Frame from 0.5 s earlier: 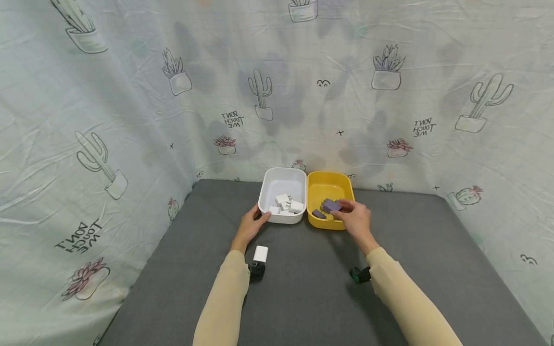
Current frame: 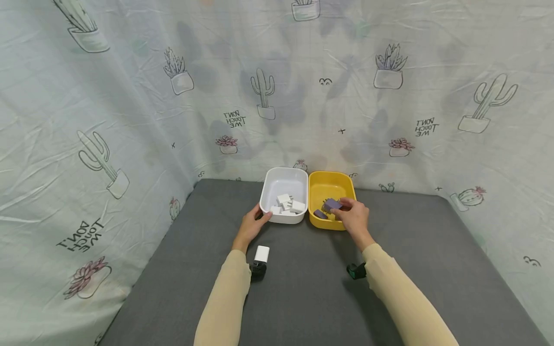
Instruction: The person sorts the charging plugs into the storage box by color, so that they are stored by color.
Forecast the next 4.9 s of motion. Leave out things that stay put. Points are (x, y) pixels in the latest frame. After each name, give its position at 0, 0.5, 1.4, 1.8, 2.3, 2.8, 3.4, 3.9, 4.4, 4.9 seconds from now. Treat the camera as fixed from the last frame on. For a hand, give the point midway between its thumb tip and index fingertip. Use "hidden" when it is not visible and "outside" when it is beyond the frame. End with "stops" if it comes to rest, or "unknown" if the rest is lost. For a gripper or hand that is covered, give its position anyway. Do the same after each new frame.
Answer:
white charging plug: (262, 255) (262, 255) (262, 255) (262, 255) (262, 255) (262, 255) (263, 253) (263, 252) (270, 248) (280, 231)
right hand: (334, 205) (336, 206) (311, 219) (285, 238) (267, 252) (264, 254) (262, 255) (263, 254) (270, 248) (281, 231)

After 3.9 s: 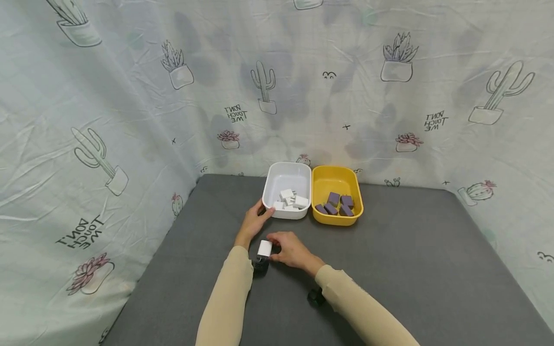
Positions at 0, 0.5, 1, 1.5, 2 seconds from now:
white charging plug: (265, 249) (272, 245) (282, 228) (291, 204) (291, 196)
right hand: (265, 251) (272, 244) (283, 228) (291, 205) (291, 197)

